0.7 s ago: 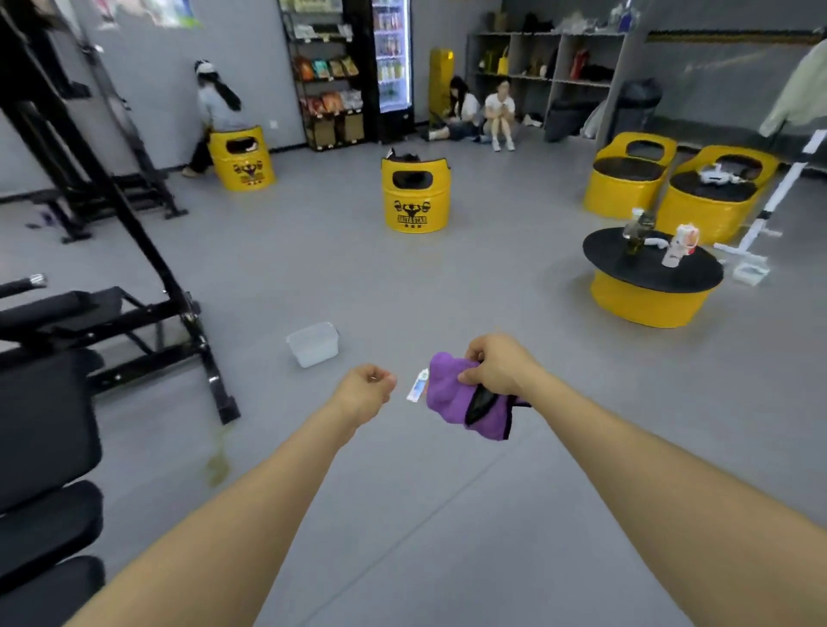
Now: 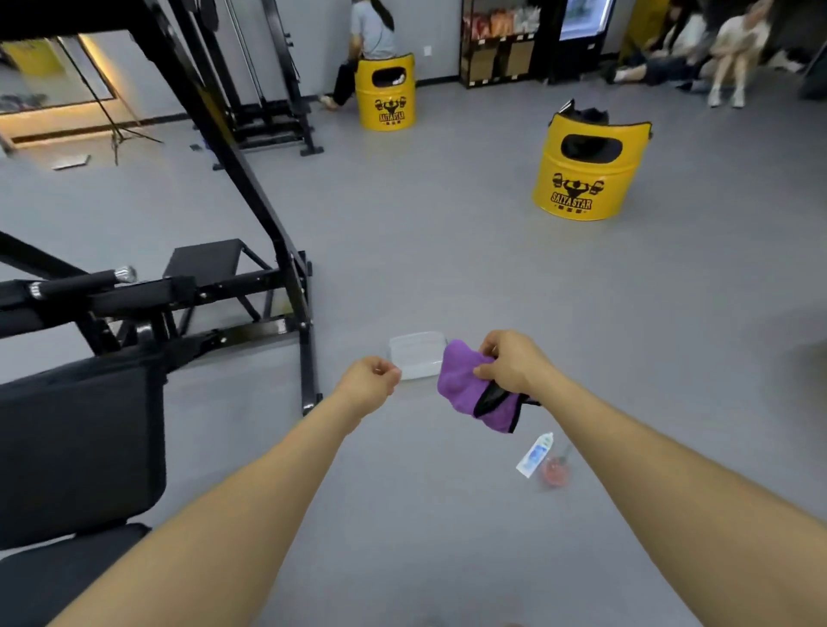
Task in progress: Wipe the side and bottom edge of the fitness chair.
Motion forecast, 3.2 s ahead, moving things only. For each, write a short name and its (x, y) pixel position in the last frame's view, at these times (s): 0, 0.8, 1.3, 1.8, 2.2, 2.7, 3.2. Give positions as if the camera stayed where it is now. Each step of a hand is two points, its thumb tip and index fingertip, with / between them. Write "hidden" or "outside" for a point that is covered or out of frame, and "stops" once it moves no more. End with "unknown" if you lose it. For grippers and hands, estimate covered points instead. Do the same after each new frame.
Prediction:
purple cloth with black trim: (478, 387) (414, 274) (393, 321) (394, 344) (393, 343) (390, 343) (373, 317)
left hand: (397, 371)/(398, 376) (372, 279)/(373, 282) (368, 323)/(369, 327) (376, 356)/(377, 358) (375, 355)/(376, 357) (372, 356)/(372, 359) (344, 329)/(341, 331)
right hand: (477, 369)/(480, 358) (414, 264)/(409, 265) (397, 311)/(389, 315) (395, 331)/(391, 334) (396, 330)/(393, 331) (388, 343)/(382, 339) (366, 309)/(358, 305)

